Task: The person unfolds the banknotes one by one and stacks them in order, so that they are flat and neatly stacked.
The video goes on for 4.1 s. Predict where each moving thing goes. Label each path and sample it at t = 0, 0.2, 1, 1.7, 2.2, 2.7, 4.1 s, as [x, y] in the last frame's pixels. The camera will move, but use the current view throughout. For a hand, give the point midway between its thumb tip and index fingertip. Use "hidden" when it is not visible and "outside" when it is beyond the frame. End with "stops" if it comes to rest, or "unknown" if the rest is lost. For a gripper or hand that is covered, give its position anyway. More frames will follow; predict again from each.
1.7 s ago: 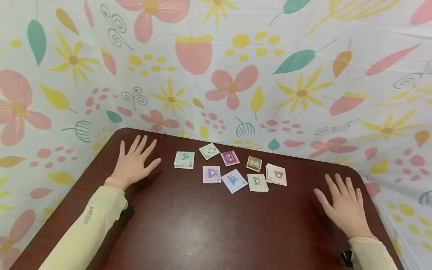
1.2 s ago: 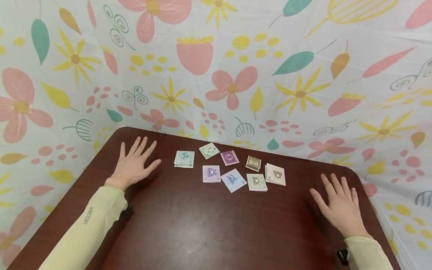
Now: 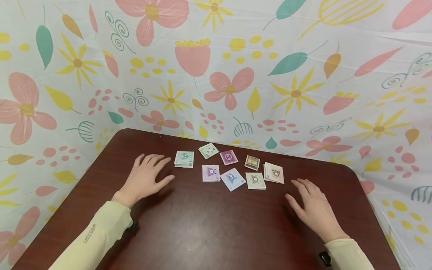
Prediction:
green 50 banknote: [184, 159] [184, 159] [184, 159] [184, 159] [184, 159] [184, 160] [178, 168]
left hand: [178, 168] [185, 175] [203, 193] [194, 156] [191, 154] [189, 157] [176, 167]
right hand: [296, 189] [288, 192] [256, 210] [250, 212] [251, 213] [252, 211] [259, 211]

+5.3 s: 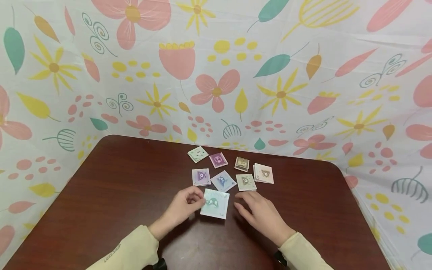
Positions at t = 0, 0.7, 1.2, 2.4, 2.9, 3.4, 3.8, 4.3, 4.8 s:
green 50 banknote: [215, 204] [220, 210] [221, 213] [223, 217] [225, 218] [220, 226] [219, 220] [221, 212] [220, 212]
left hand: [211, 201] [217, 208] [219, 209] [220, 214] [218, 213] [216, 204] [210, 204] [206, 204] [207, 205]
right hand: [243, 202] [240, 202] [241, 207] [239, 210] [241, 212] [239, 218] [244, 213] [249, 205] [248, 206]

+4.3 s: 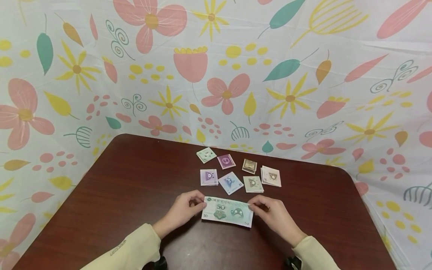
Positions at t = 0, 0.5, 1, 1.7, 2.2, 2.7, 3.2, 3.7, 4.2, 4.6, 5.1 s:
pinkish-brown 20 banknote: [271, 176] [271, 176] [271, 176] [271, 176] [271, 176] [271, 176] [271, 176] [271, 177] [275, 179] [278, 181] [282, 184]
right hand: [256, 206] [254, 208] [252, 210] [252, 209] [253, 208] [276, 182] [282, 171] [282, 175] [286, 177] [286, 174] [290, 181]

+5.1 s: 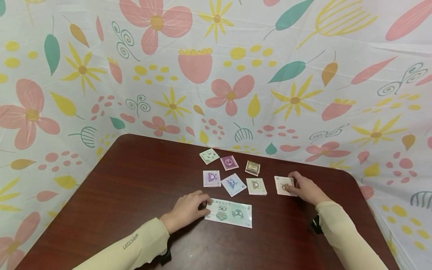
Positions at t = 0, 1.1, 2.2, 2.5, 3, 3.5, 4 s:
pinkish-brown 20 banknote: [286, 186] [287, 191] [268, 194] [257, 197] [242, 203] [237, 207] [237, 205]
left hand: [217, 208] [217, 208] [218, 204] [221, 201] [233, 191] [239, 194] [236, 189]
right hand: [294, 183] [304, 191] [285, 193] [273, 196] [258, 201] [252, 204] [254, 202]

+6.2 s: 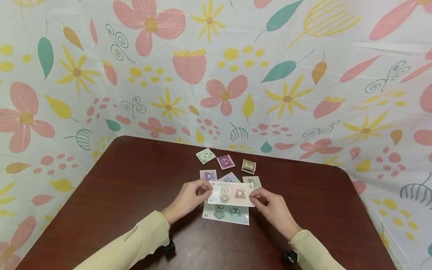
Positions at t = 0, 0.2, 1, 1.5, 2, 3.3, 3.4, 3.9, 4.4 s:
pinkish-brown 20 banknote: [231, 194] [231, 198] [226, 212] stops
left hand: [218, 191] [219, 195] [215, 209] [216, 206] [216, 207] [215, 208] [215, 208] [215, 208] [216, 204]
right hand: [257, 199] [257, 204] [252, 219] [252, 216] [250, 215] [253, 213] stops

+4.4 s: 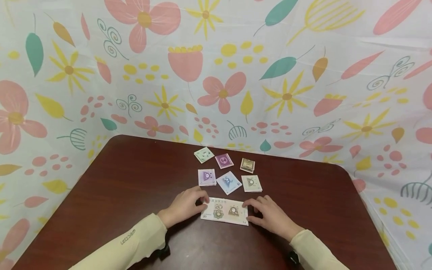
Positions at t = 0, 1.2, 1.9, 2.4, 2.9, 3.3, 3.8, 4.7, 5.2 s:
blue banknote: [229, 183] [229, 183] [231, 183] [231, 183] [230, 182] [229, 181] [227, 181] [227, 197] [228, 202]
left hand: [214, 204] [230, 181] [229, 180] [227, 179] [226, 181] [226, 178] [223, 184] [223, 201] [226, 205]
right hand: [252, 213] [252, 213] [252, 214] [251, 214] [252, 214] [252, 213] [252, 214] [248, 202] [247, 200]

